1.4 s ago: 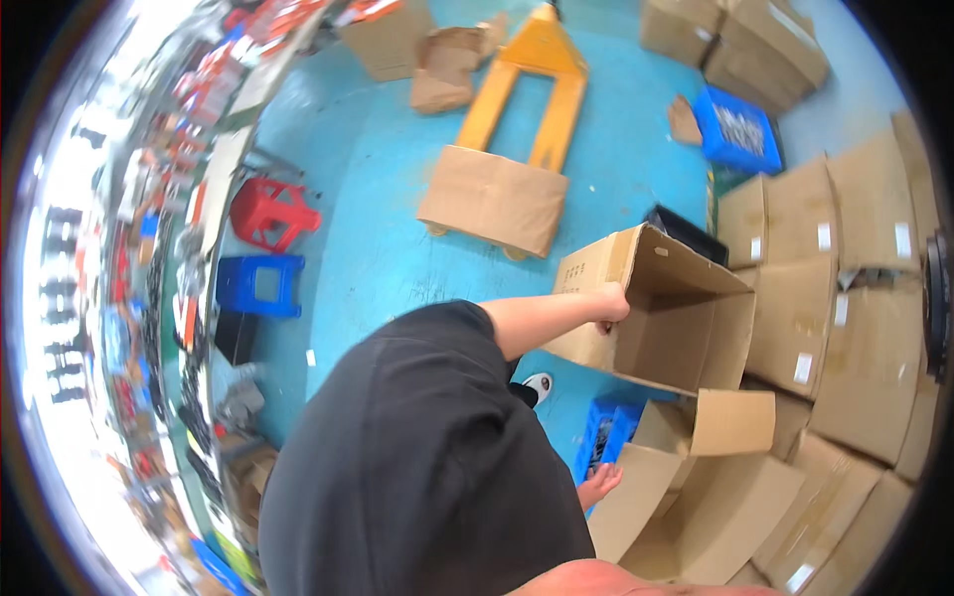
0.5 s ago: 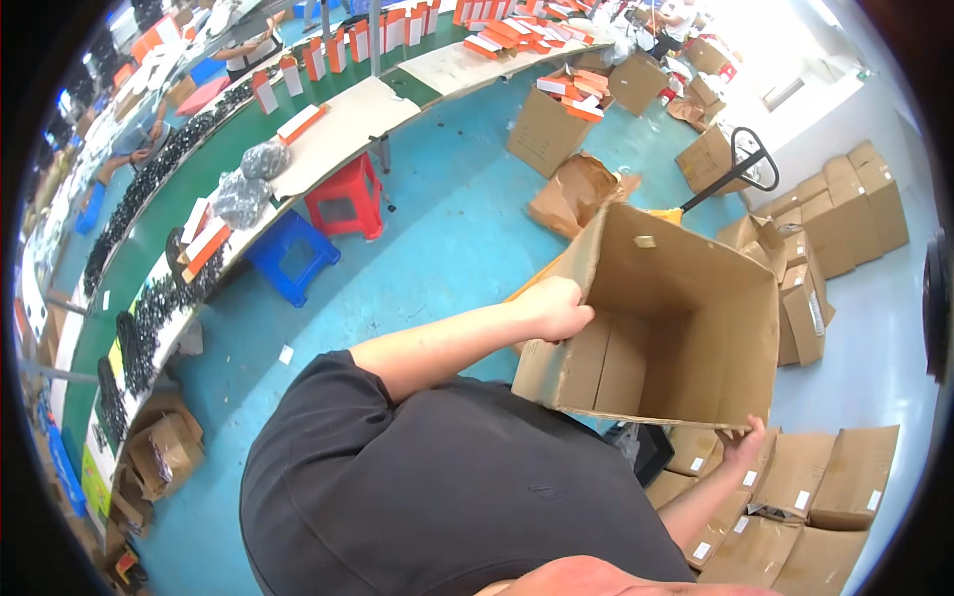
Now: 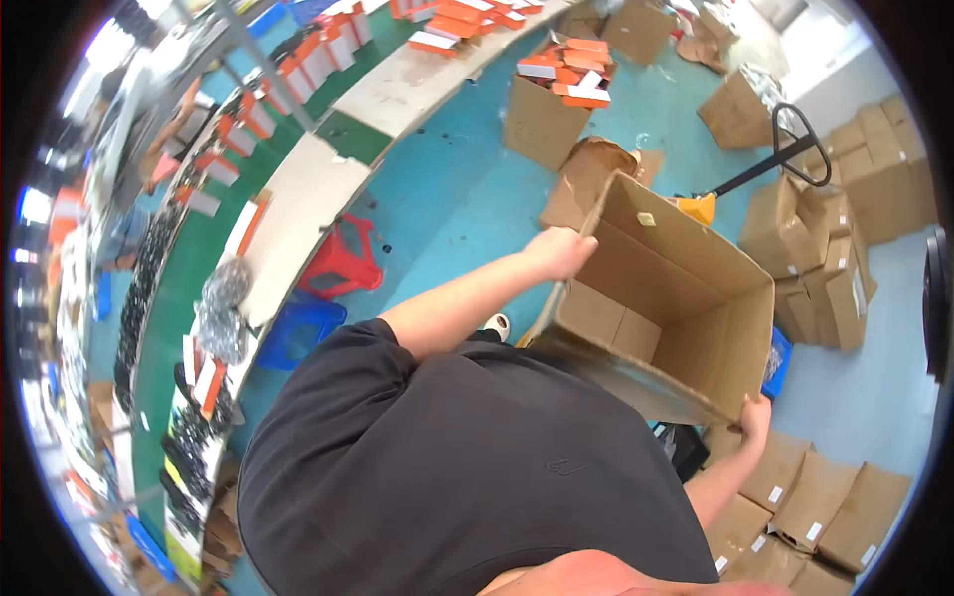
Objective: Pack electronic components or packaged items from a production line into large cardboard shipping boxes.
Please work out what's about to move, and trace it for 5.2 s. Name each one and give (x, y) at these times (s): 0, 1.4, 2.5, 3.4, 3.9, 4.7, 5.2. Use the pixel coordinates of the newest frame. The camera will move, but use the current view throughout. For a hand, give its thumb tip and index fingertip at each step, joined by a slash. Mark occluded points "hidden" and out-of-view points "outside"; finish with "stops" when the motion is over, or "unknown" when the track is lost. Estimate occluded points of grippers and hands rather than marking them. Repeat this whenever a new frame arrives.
large open cardboard carton: (659, 302) (680, 153) (602, 104) (576, 94) (586, 76) stops
cardboard carton heaped with orange boxes: (555, 104) (550, 116) (480, 219) (492, 126) stops
left hand: (591, 253)/(575, 256) (526, 136)/(527, 140) (430, 253)/(436, 262) (553, 101)/(549, 97) (427, 14)/(423, 6) (435, 16)/(420, 7) (426, 20)/(405, 20)
right hand: (744, 396)/(742, 393) (758, 174)/(756, 181) (676, 91)/(677, 93) (630, 77)/(631, 80) (570, 28)/(567, 23) outside outside

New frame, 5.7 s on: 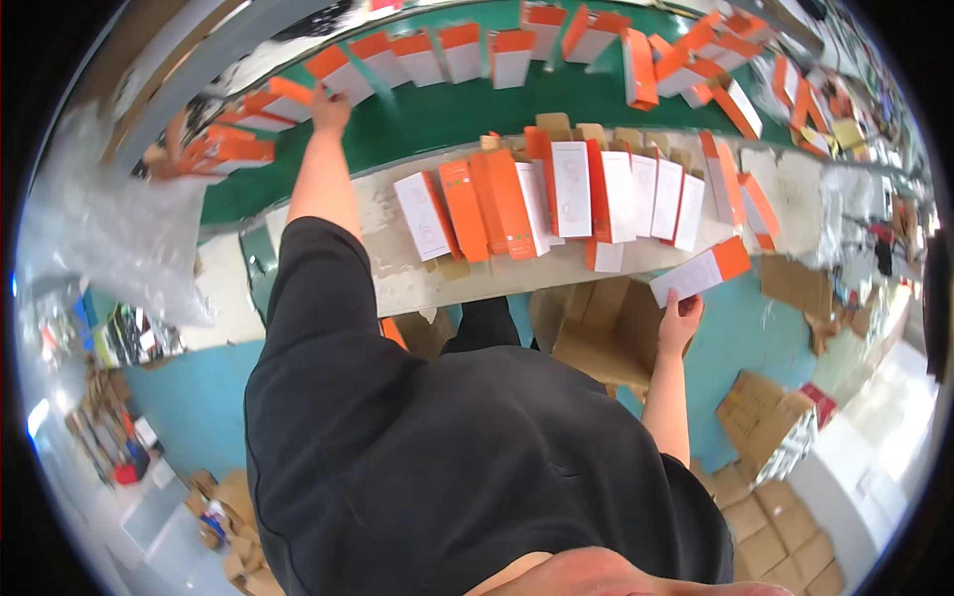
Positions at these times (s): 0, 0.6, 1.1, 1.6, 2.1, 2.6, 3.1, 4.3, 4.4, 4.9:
large open cardboard carton: (599, 331) (599, 331) (599, 331) (599, 331) (599, 331) (599, 331) (599, 331) (601, 327) (575, 332) (504, 341)
orange and white product box: (699, 273) (645, 335) (620, 325) (604, 315) (604, 315) (604, 315) (604, 315) hidden hidden hidden
bunch of orange and white product boxes: (489, 206) (489, 206) (489, 206) (489, 206) (554, 226) (622, 295) (510, 312) stops
bunch of orange and white product boxes: (671, 198) (671, 198) (671, 198) (671, 198) (671, 198) (671, 198) (724, 203) hidden hidden hidden
left hand: (346, 91)/(334, 79) (362, 77)/(330, 64) (346, 87)/(330, 74) (385, 172)/(369, 176) (517, 236)/(489, 216) (595, 316)/(575, 292) (700, 232)/(686, 189) (514, 336)/(508, 321) (485, 351)/(472, 339) (543, 379)/(532, 371)
right hand: (674, 289)/(690, 284) (631, 352)/(645, 352) (605, 347)/(620, 345) (652, 243)/(679, 229) (596, 235)/(638, 189) (655, 331)/(681, 309) (755, 194)/(779, 183) (655, 337)/(658, 327) (635, 333)/(638, 323) (587, 324)/(585, 318)

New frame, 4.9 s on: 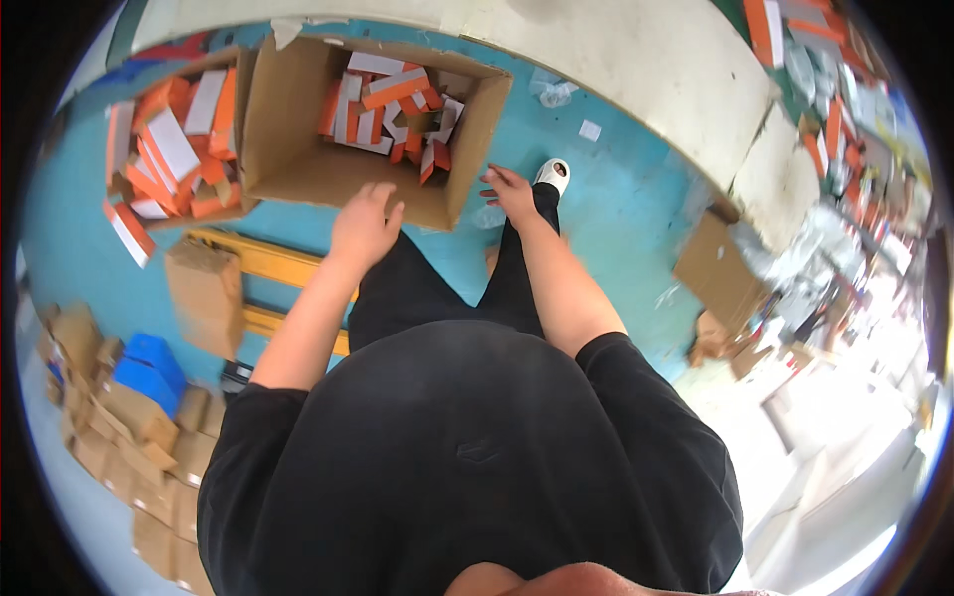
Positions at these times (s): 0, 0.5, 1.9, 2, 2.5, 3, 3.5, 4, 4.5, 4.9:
white device in clear plastic bag: (553, 91) (549, 93) (621, 217) (651, 198) (702, 106) (723, 138) (848, 177) (790, 89) (734, 62) (739, 64)
orange and white product box: (805, 52) (805, 52) (805, 52) (805, 52) (805, 52) outside (774, 70) (746, 60) (749, 62) (734, 56)
left hand: (398, 207)/(387, 190) (492, 274)/(458, 267) (501, 256)/(488, 251) (506, 237)/(489, 234) (672, 5)/outside outside (724, 71)/(739, 38) (704, 62)/(719, 26) (717, 75)/(723, 33) (696, 65)/(710, 28)
right hand: (489, 172)/(488, 168) (569, 111)/(565, 93) (625, 228)/(627, 206) (649, 214)/(652, 196) (717, 120)/(709, 115) (713, 158)/(709, 156) (844, 191)/(848, 172) (803, 116)/(809, 96) (741, 85)/(743, 75) (748, 79)/(747, 79)

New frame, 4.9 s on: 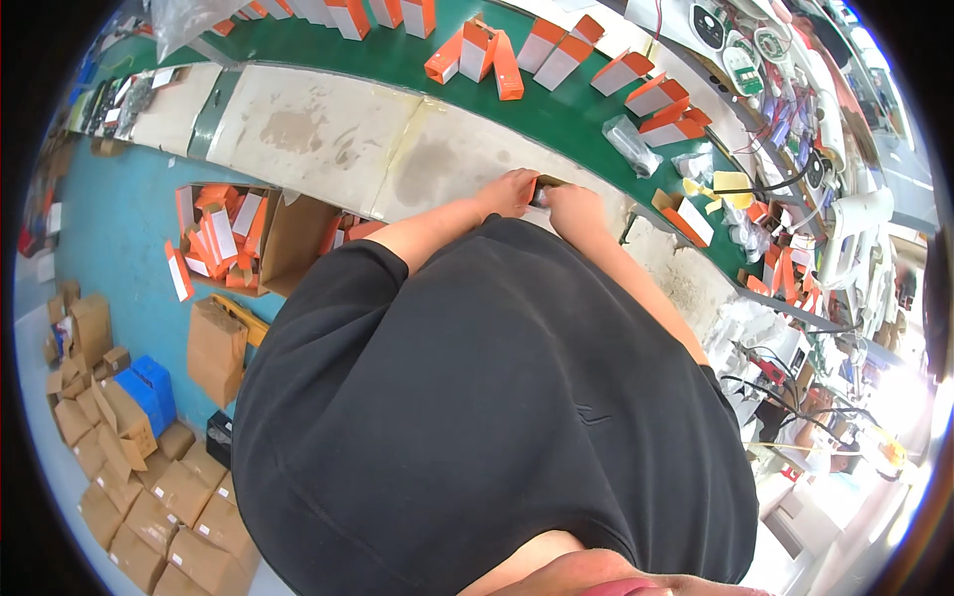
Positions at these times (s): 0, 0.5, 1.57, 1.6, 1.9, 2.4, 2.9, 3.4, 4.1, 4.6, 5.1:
orange and white product box: (540, 191) (528, 183) (398, 35) (398, 35) (396, 29) (386, 25) (426, 5) hidden hidden hidden hidden
pair of orange and white product boxes: (477, 61) (477, 61) (480, 72) (481, 72) (481, 51) (484, 26) (582, 188) (535, 216) (333, 257) stops
white device in clear plastic bag: (632, 146) (632, 146) (632, 146) (632, 146) (632, 146) (632, 146) (632, 146) (632, 146) (632, 146) (581, 108) (657, 262)
left hand: (529, 205)/(536, 172) (513, 209)/(534, 179) (425, 49)/(393, 36) (426, 51)/(395, 36) (427, 42)/(394, 32) (413, 41)/(383, 35) (449, 23)/(426, 18) (427, 112)/(436, 105) (387, 302)/(380, 287) (476, 300)/(475, 291) (602, 201)/(593, 185)
right hand: (551, 204)/(556, 204) (550, 203)/(541, 201) (462, 27)/(472, 21) (461, 27)/(471, 23) (458, 2)/outside outside (614, 146)/(613, 146) (564, 173)/(564, 170) (463, 246)/(461, 244) (588, 130)/(592, 108) (652, 270)/(658, 256)

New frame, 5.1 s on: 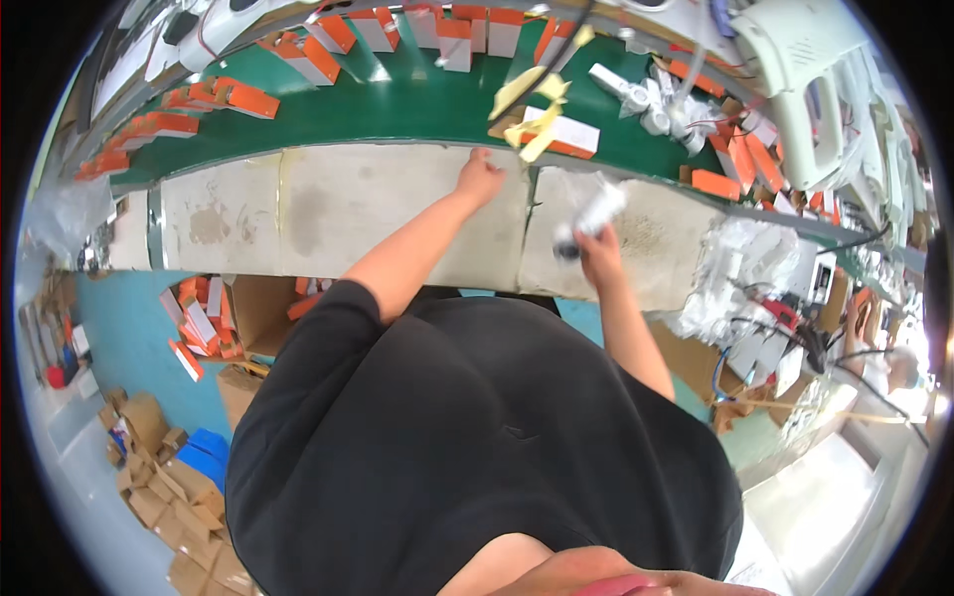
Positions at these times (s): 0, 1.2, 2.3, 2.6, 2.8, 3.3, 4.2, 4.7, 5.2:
orange and white product box: (555, 134) (559, 211) (581, 224) (562, 235) (551, 246) (604, 67) (596, 76) stops
white device in clear plastic bag: hidden hidden hidden hidden hidden hidden (588, 165) (680, 330) (701, 284)
orange and white product box: (713, 183) (713, 183) (713, 183) (713, 183) (713, 183) (713, 183) (713, 183) (708, 193) (718, 244)
left hand: (502, 169)/(490, 155) (556, 220)/(566, 187) (587, 200)/(601, 185) (555, 198)/(558, 191) (535, 194)/(530, 205) (486, 197)/(492, 201) (551, 221)/(549, 223) (640, 165)/(629, 161) (608, 185)/(622, 184)
right hand: (574, 232)/(583, 211) (609, 232)/(601, 215) (622, 231)/(617, 167) (575, 256)/(568, 221) (562, 255)/(549, 220) (588, 75)/(597, 61) (596, 164)/(589, 151) (684, 323)/(685, 307) (699, 289)/(708, 270)

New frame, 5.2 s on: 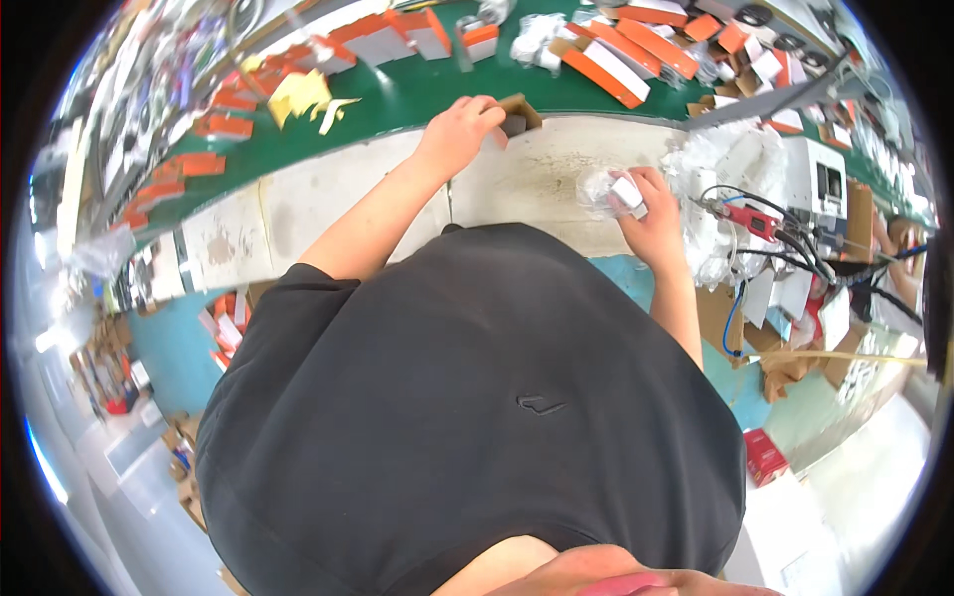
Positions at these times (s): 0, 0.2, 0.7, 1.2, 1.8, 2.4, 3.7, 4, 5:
white device in clear plastic bag: (614, 194) (540, 176) (473, 193) (448, 194) hidden hidden hidden hidden hidden
orange and white product box: (507, 121) (463, 171) (443, 194) (431, 187) (453, 183) (564, 123) (551, 46) stops
orange and white product box: (604, 70) (604, 70) (604, 70) (604, 70) (604, 70) (604, 70) (426, 192) (427, 196) (420, 200)
white device in clear plastic bag: (540, 40) (540, 40) (540, 40) (540, 40) (540, 40) (540, 40) (540, 40) (500, 36) (445, 148)
left hand: (480, 124)/(495, 118) (472, 161)/(481, 156) (477, 197)/(467, 165) (476, 202)/(467, 173) (479, 210)/(474, 180) (521, 95)/(520, 87) (437, 198)/(410, 193) (444, 210)/(408, 191) (417, 220)/(394, 186)
right hand: (616, 201)/(617, 175) (550, 184)/(547, 162) (491, 190)/(474, 178) (463, 196)/(459, 191) (479, 200)/(480, 200) (549, 160)/(560, 133) (530, 71)/(553, 69) (482, 68)/(483, 42) (454, 150)/(450, 130)

